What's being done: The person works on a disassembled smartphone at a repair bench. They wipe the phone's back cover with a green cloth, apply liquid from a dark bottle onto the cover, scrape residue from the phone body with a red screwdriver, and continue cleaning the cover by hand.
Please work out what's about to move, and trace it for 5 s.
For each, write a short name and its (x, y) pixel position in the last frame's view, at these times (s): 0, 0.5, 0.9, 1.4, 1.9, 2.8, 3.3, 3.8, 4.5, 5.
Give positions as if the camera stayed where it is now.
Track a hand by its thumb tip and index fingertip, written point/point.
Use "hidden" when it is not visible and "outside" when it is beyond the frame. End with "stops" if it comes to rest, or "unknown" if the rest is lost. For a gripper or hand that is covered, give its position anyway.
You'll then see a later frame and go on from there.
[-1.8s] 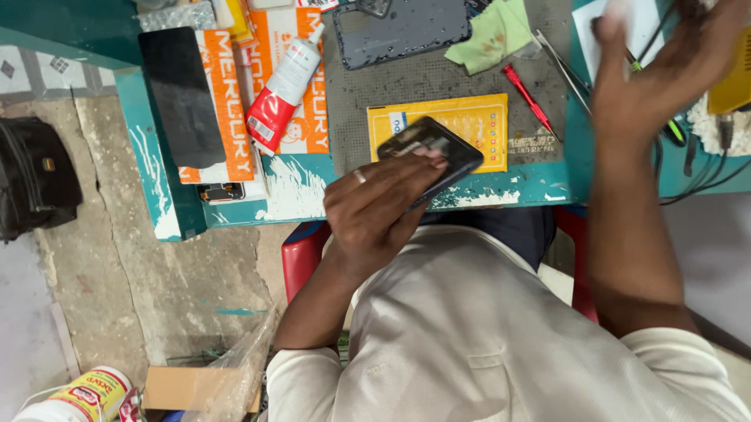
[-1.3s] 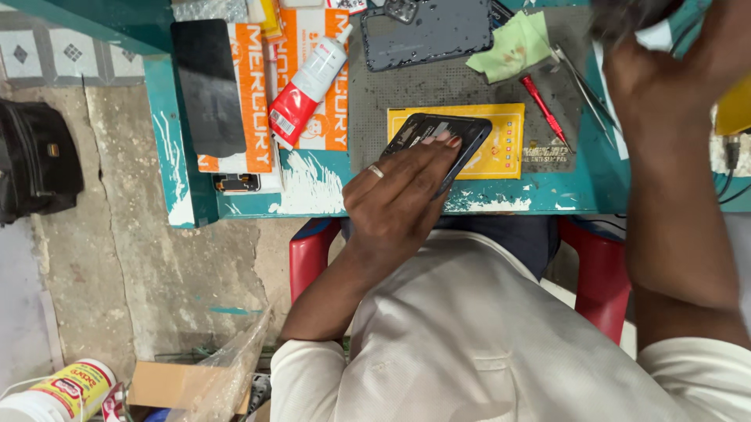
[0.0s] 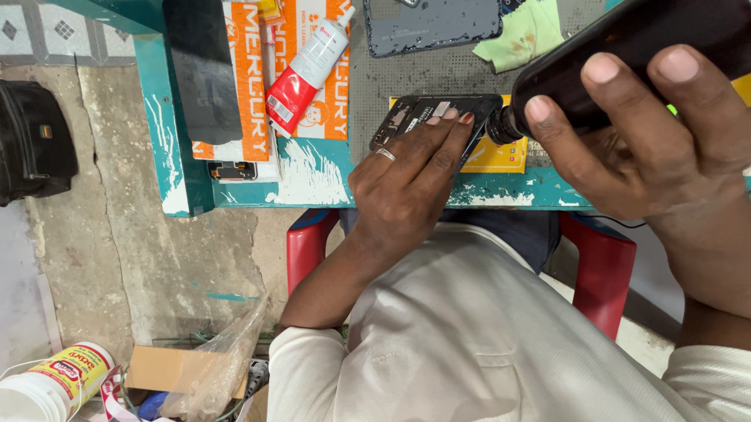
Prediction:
opened black smartphone: (439, 129) (427, 138) (429, 155) (458, 149) (467, 145) (471, 144) stops
green and black toothbrush: (666, 92) (666, 92) (654, 94) (640, 95) (494, 156) (502, 155) (498, 148) (517, 155) (489, 186) (602, 161)
left hand: (452, 149)/(465, 115) (428, 173)/(434, 143) (431, 169)/(426, 146) (459, 178)/(460, 142) (469, 181)/(475, 146) (469, 178)/(480, 141) (477, 174)/(483, 138) (467, 178)/(484, 137) (469, 179)/(485, 135) (470, 176)/(494, 136)

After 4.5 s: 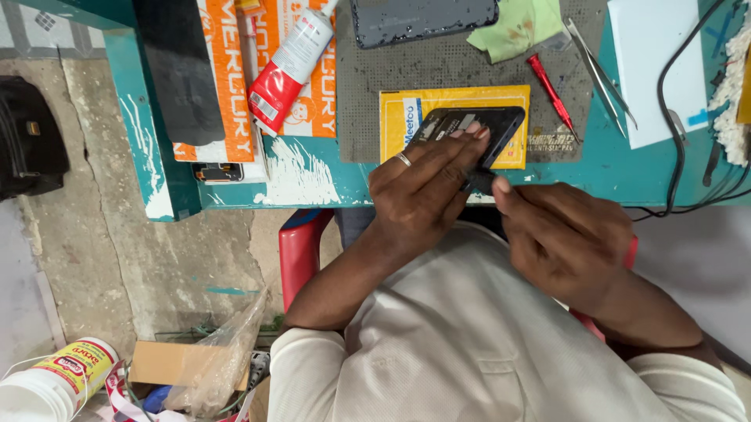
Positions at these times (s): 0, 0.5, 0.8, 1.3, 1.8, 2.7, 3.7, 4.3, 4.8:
green and black toothbrush: (486, 183) (604, 157) (595, 157) (600, 136) (593, 131) (584, 156) (500, 169) (504, 178) (497, 193)
left hand: (465, 175)/(481, 130) (466, 172)/(490, 131) (473, 174)/(495, 137) (477, 172)/(503, 138) (472, 172)/(496, 137) (464, 179)/(488, 135) (456, 181)/(478, 140) (459, 182)/(475, 136) (462, 176)/(484, 137)
right hand: (521, 192)/(512, 183) (537, 174)/(530, 163) (519, 185)/(515, 178) (521, 183)/(523, 166) (523, 182)/(521, 165) (512, 177)/(520, 163) (511, 170)/(523, 155) (501, 174)/(513, 161) (506, 197)/(519, 182)

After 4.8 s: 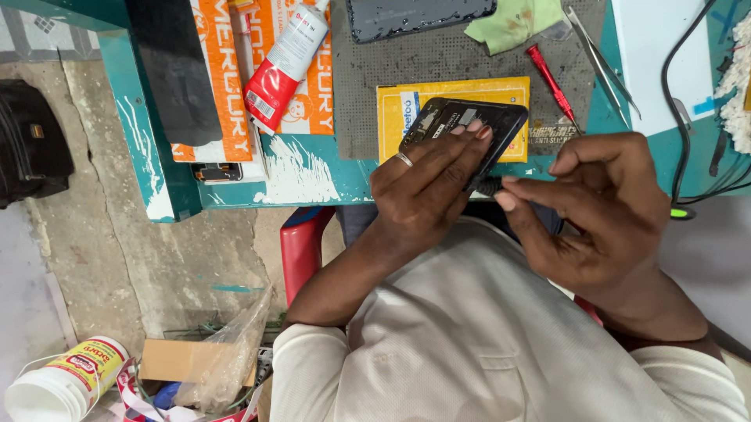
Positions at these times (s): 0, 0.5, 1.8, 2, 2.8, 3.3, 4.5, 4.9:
opened black smartphone: (467, 131) (463, 131) (467, 130) (466, 139) (440, 120) (459, 108) (473, 112) (473, 112)
green and black toothbrush: (498, 188) (499, 176) (613, 96) (645, 47) (679, 37) stops
small black camera cover: hidden hidden hidden hidden outside outside outside (388, 46)
left hand: (463, 171)/(484, 130) (467, 165)/(487, 129) (454, 178)/(468, 134) (453, 182)/(467, 152) (418, 177)/(368, 115) (415, 173)/(395, 117) (376, 12)/(375, 1) (375, 54)/(371, 43)
right hand: (507, 191)/(520, 176) (510, 181)/(524, 168) (583, 73)/(588, 65) (628, 44)/(627, 20) (485, 177)/(514, 123) (501, 161)/(521, 117) (533, 31)/(535, 21) outside/(560, 6)

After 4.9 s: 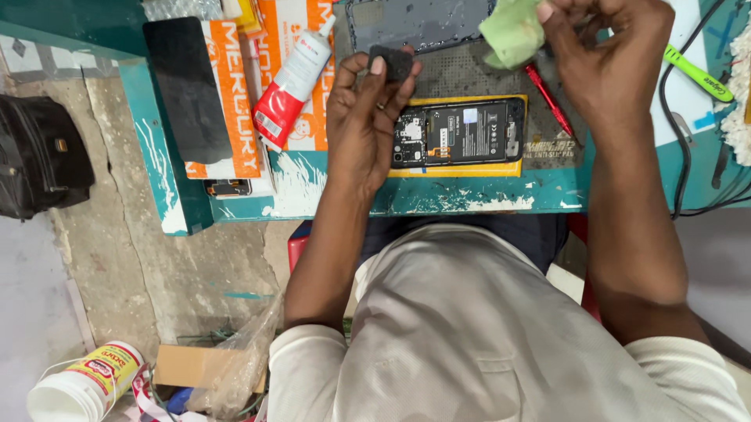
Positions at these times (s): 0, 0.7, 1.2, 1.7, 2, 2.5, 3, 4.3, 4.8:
light green cloth: (513, 30) (523, 50) (605, 55) (498, 94) (504, 95) (495, 123) (510, 91) (489, 99) (494, 97)
small black camera cover: (391, 63) (392, 92) (442, 79) (462, 80) (471, 83) (462, 92) (468, 87) (468, 82) (467, 81)
left hand: (378, 71)/(375, 61) (378, 95)/(384, 81) (434, 89)/(427, 80) (448, 96)/(446, 77) (463, 109)/(457, 101) (449, 112)/(445, 111) (458, 110)/(451, 108) (446, 102)/(451, 86) (451, 113)/(452, 91)
right hand: (549, 14)/(558, 22) (554, 55)/(561, 49) (638, 12)/(660, 36) (489, 104)/(495, 95) (494, 109)/(486, 88) (501, 105)/(496, 91) (499, 100)/(500, 90) (486, 114)/(477, 96) (483, 109)/(479, 91)

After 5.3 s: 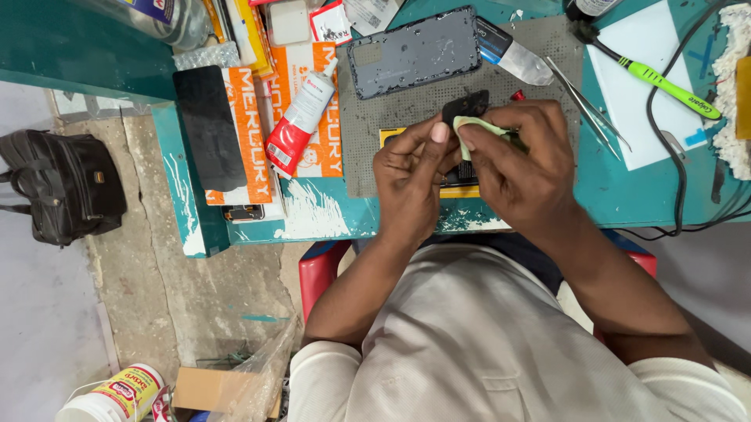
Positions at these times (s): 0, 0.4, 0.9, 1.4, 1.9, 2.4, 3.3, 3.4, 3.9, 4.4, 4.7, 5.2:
green and black toothbrush: (649, 74) (649, 74) (649, 74) (649, 74) (649, 74) (649, 74) (649, 74) (649, 74) (649, 74) (654, 54) hidden hidden
light green cloth: (476, 131) (476, 143) (480, 158) (484, 130) (501, 142) (481, 145) (501, 134) (493, 137) (516, 70) (506, 72) stops
small black camera cover: (466, 108) (463, 108) (469, 118) (467, 114) (468, 115) (459, 117) (452, 105) (455, 110) (415, 112) (351, 179) (383, 170) (395, 173)
left hand: (439, 133)/(448, 114) (447, 151)/(447, 129) (441, 134)/(448, 119) (445, 141)/(447, 125) (441, 132)/(446, 116) (437, 139)/(438, 126) (433, 125)/(434, 116) (435, 131)/(436, 121) (396, 129)/(398, 123) (338, 178)/(345, 174) (366, 163)/(372, 163) (380, 167)/(379, 166)
right hand: (474, 139)/(465, 124) (467, 149)/(463, 132) (472, 150)/(472, 140) (481, 143)/(471, 124) (495, 132)/(493, 122) (479, 137)/(479, 127) (501, 122)/(497, 115) (493, 127)/(492, 116) (542, 83)/(549, 56) (648, 99)/(634, 74) (474, 204)/(445, 183) (468, 207)/(441, 182)

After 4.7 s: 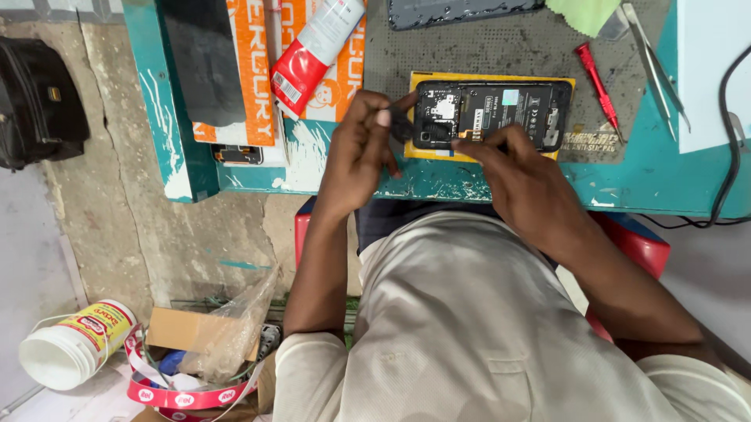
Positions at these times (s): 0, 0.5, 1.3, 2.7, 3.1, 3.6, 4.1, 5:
small black camera cover: (398, 123) (411, 128) (448, 153) (392, 188) (432, 137) (439, 133) stops
left hand: (381, 112)/(386, 114) (398, 119)/(395, 118) (428, 165)/(433, 155) (419, 179)/(412, 170) (430, 160)/(426, 131) (431, 143)/(436, 132) (422, 178)/(403, 119) (440, 3)/outside
right hand: (491, 172)/(464, 145) (485, 174)/(461, 144) (563, 138)/(568, 117) (475, 163)/(452, 140) (484, 164)/(455, 141) (487, 172)/(451, 140) (543, 166)/(580, 130) (595, 97)/(604, 89)

